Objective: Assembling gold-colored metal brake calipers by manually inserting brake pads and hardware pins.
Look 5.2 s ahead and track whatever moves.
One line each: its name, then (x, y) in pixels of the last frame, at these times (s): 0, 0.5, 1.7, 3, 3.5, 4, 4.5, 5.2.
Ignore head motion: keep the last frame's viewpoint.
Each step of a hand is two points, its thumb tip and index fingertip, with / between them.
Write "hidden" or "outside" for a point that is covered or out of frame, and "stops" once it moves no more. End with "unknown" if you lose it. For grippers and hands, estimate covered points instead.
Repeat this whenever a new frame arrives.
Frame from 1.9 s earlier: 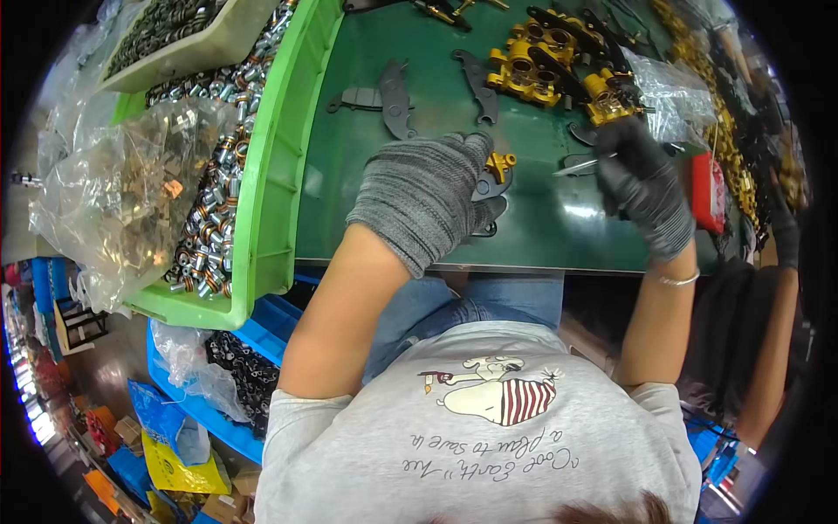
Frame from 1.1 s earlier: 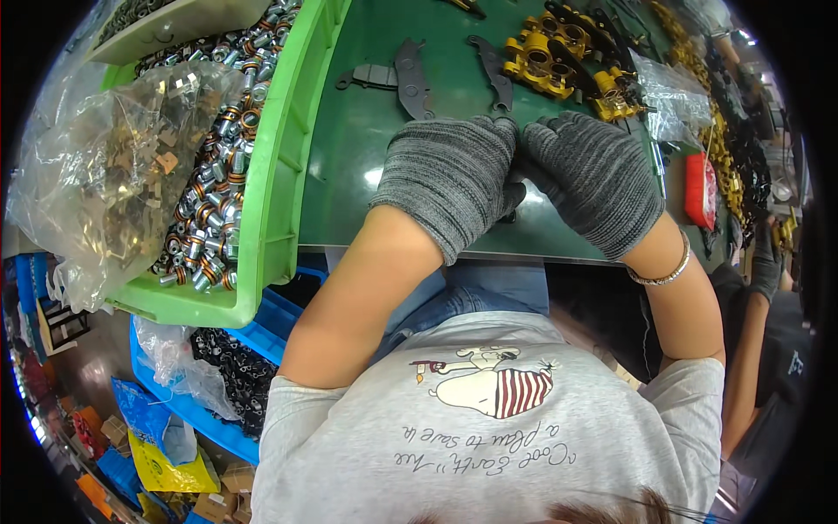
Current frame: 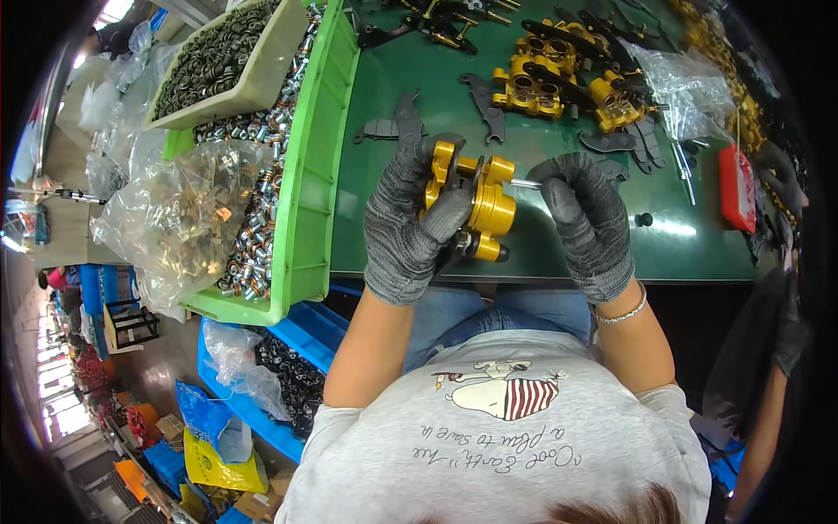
gold brake caliper: (477, 203) (511, 221) (493, 228) (530, 133) outside outside hidden hidden
silver metal pin: (526, 185) (535, 192) (503, 189) (505, 93) hidden hidden hidden hidden
gold brake caliper: (529, 92) (529, 92) (529, 92) (529, 92) (529, 92) (533, 92) (473, 157) (488, 188)
dark gray brake pad: (613, 170) (613, 170) (613, 170) (613, 170) (613, 170) (613, 170) (581, 183) (519, 208)
left hand: (464, 196)/(441, 145) (490, 215)/(470, 158) (444, 220)/(444, 163) (476, 105)/(455, 85) (426, 194)/(416, 180) (419, 202)/(397, 163) (488, 201)/(462, 137) (473, 255)/(460, 165)
right hand: (545, 184)/(535, 179) (533, 204)/(540, 168) (530, 218)/(531, 182) (559, 144)/(532, 117) outside (538, 84)/(532, 59) (580, 171)/(586, 145) (535, 232)/(530, 194)

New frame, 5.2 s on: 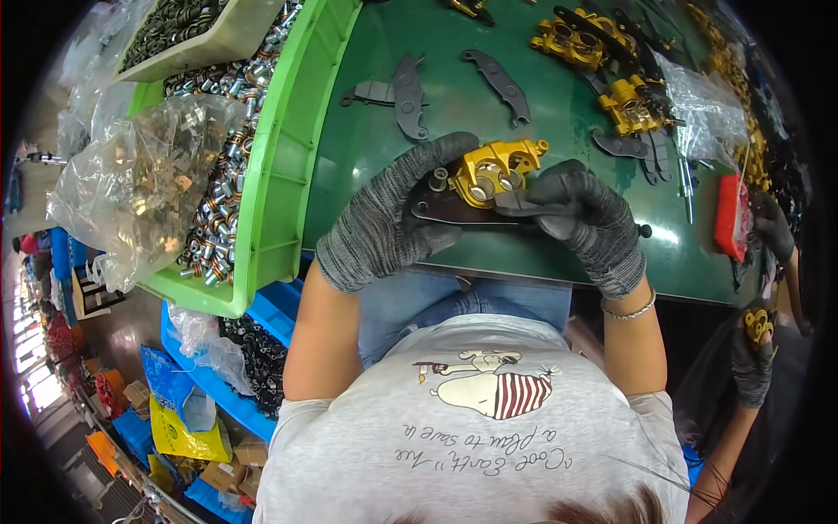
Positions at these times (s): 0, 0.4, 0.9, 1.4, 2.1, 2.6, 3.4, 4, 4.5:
gold brake caliper: (492, 174) (494, 179) (501, 180) (504, 177) (501, 178) (501, 179) (510, 177) (491, 183) (488, 169)
dark gray brake pad: (526, 204) (514, 205) (507, 204) (508, 197) (508, 194) (507, 190) hidden hidden hidden
curved gray brake pad: (499, 84) (499, 84) (499, 84) (499, 84) (507, 153) (511, 214) (495, 200) (496, 195) (498, 176)
left hand: (469, 249)/(466, 145) (475, 234)/(478, 151) (493, 232)/(485, 154) (497, 210)/(492, 157) (483, 226)/(476, 154) (498, 260)/(491, 158) (483, 230)/(487, 158) (486, 220)/(494, 150) (496, 198)/(496, 124)
right hand: (539, 232)/(539, 189) (545, 229)/(530, 200) (537, 210)/(544, 192) (525, 195)/(537, 161) (548, 78)/(516, 55) (559, 211)/(550, 204) (519, 211)/(538, 154) (636, 154)/(645, 138) (692, 204)/(694, 201)

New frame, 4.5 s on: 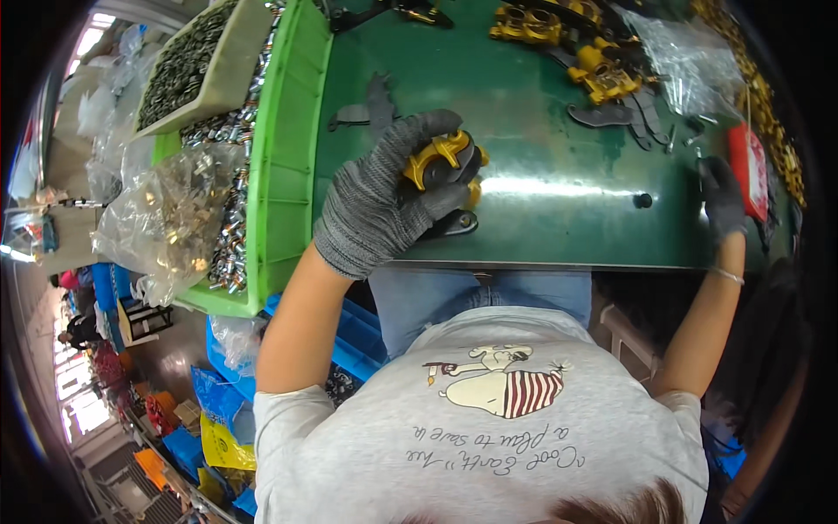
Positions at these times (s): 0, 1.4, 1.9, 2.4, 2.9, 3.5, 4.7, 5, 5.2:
gold brake caliper: (443, 166) hidden (459, 205) (446, 219) (509, 179) outside outside outside hidden
curved gray brake pad: (452, 170) hidden (442, 191) (435, 208) hidden hidden hidden hidden hidden
silver metal pin: hidden (498, 168) (487, 181) (475, 197) (483, 170) hidden hidden hidden hidden
gold brake caliper: (526, 24) (526, 24) (526, 24) (526, 24) (526, 24) (526, 24) (456, 177) (501, 181) (487, 176)
right hand: (700, 164)/(703, 161) (521, 195)/(536, 166) (510, 222)/(524, 200) (505, 216)/(516, 187) (518, 180)/(501, 172) outside (592, 96)/(590, 79) (617, 135)/(615, 104) (617, 138)/(616, 102)

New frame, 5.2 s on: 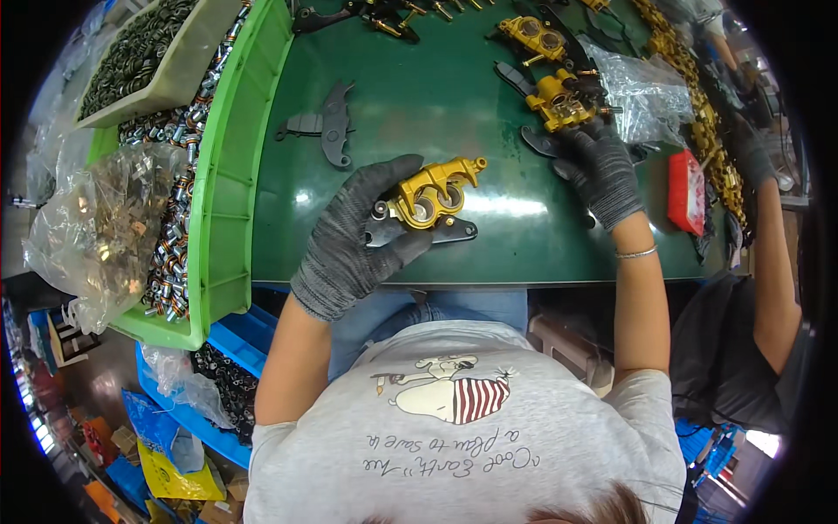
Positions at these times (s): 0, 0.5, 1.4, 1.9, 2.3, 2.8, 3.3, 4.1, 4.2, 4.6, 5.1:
gold brake caliper: (435, 195) (437, 188) (448, 180) (452, 186) (448, 193) (432, 195) (439, 191) (425, 195) (425, 188) (433, 186) (430, 180)
dark gray brake pad: (543, 143) (517, 160) (446, 206) (446, 205) (443, 205) (427, 212) (422, 213) (418, 219) (424, 212) (424, 208) (428, 199)
curved gray brake pad: (335, 124) (335, 124) (335, 124) (335, 124) (335, 124) (335, 124) (429, 73) (460, 243) (434, 239) (422, 229) (416, 219)
left hand: (427, 238)/(414, 168) (424, 240)/(406, 166) (436, 230)/(414, 172) (436, 226)/(416, 172) (433, 218)/(418, 176) (397, 220)/(396, 181) (396, 227)/(397, 180) (360, 209)/(391, 173) (377, 217)/(396, 174) (414, 250)/(399, 191) (413, 240)/(398, 190)
right hand: (565, 163)/(569, 129) (521, 168)/(524, 132) (484, 210)/(481, 178) (479, 212)/(470, 172) (465, 210)/(468, 159) (443, 126)/(418, 96) (438, 93)/(438, 79) (487, 269)/(478, 224) (462, 265)/(456, 229) (448, 241)/(449, 213) (465, 208)/(471, 190)

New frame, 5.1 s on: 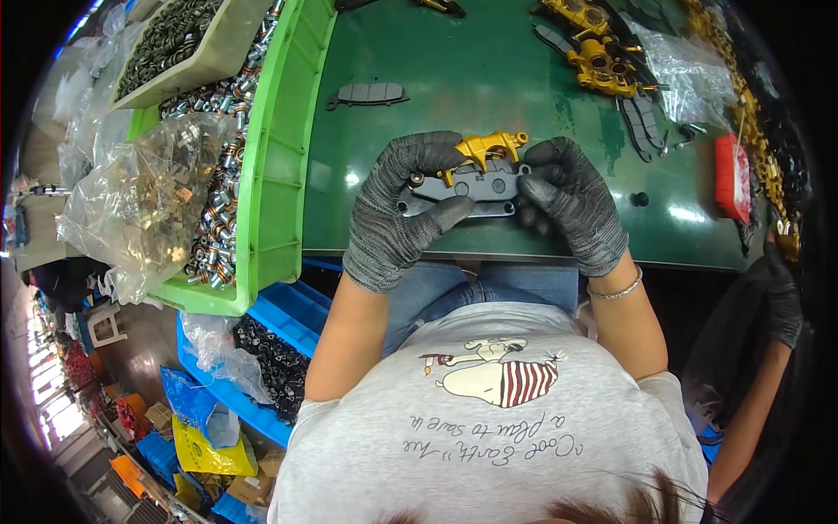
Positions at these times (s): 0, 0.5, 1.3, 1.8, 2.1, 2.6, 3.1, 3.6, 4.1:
gold brake caliper: (484, 152) (492, 147) (491, 157) (522, 148) (548, 152) (550, 180) (533, 202) (542, 200) (531, 192)
dark gray brake pad: (487, 165) hidden hidden hidden (544, 122) (549, 151) hidden hidden hidden
curved gray brake pad: (474, 187) (492, 176) (487, 174) (547, 146) (552, 105) (554, 138) (540, 146) (542, 145) (522, 140)
silver metal pin: hidden hidden hidden (657, 148) (621, 143) (577, 153) (577, 159) (565, 161) (553, 151)
left hand: (471, 208)/(456, 156) (504, 195)/(490, 112) (492, 195)/(488, 136) (544, 164)/(514, 98) (539, 126)/(518, 73) (544, 159)/(512, 96) (511, 149)/(510, 121) (524, 166)/(507, 118) (495, 165)/(493, 119)
right hand: (523, 178)/(527, 161) (520, 171)/(519, 136) (510, 176)/(502, 137) (659, 156)/(673, 157) (648, 163)/(648, 153) (593, 180)/(598, 161) (577, 186)/(587, 174) (570, 187)/(582, 163) (565, 177)/(573, 167)

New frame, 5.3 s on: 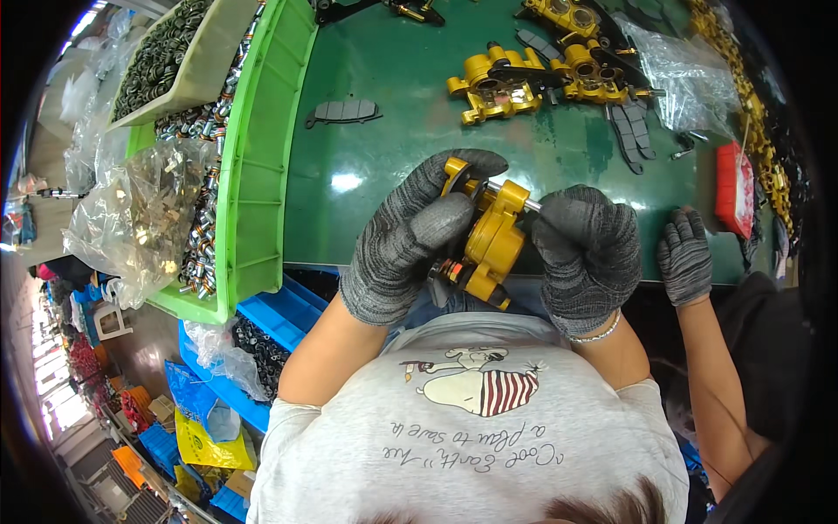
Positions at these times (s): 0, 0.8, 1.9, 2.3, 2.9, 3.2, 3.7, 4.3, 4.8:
gold brake caliper: (488, 233) (497, 223) (450, 168) (467, 163) (439, 185) (432, 204) (429, 243) (425, 260) (442, 238)
dark gray brake pad: hidden hidden hidden hidden hidden (428, 171) (426, 201) hidden hidden
curved gray brake pad: (462, 183) (475, 192) (458, 195) (465, 185) (440, 193) (399, 163) (398, 187) (400, 203) hidden
silver metal pin: (513, 196) (520, 191) hidden hidden hidden (458, 164) (452, 200) (440, 222) (437, 200)
left hand: (464, 202)/(490, 167) (502, 214)/(486, 157) (477, 225)/(449, 144) (475, 216)/(460, 139) (466, 212)/(443, 126) (416, 192)/(381, 116) (389, 237)/(403, 148) (387, 224)/(419, 183) (429, 214)/(446, 182)
right hand: (523, 230)/(532, 218) (540, 213)/(543, 164) (492, 190)/(497, 148) (487, 178)/(487, 140) (466, 185)/(470, 137) (490, 210)/(491, 162) (500, 218)/(476, 197) (466, 253)/(495, 242) (480, 230)/(469, 235)

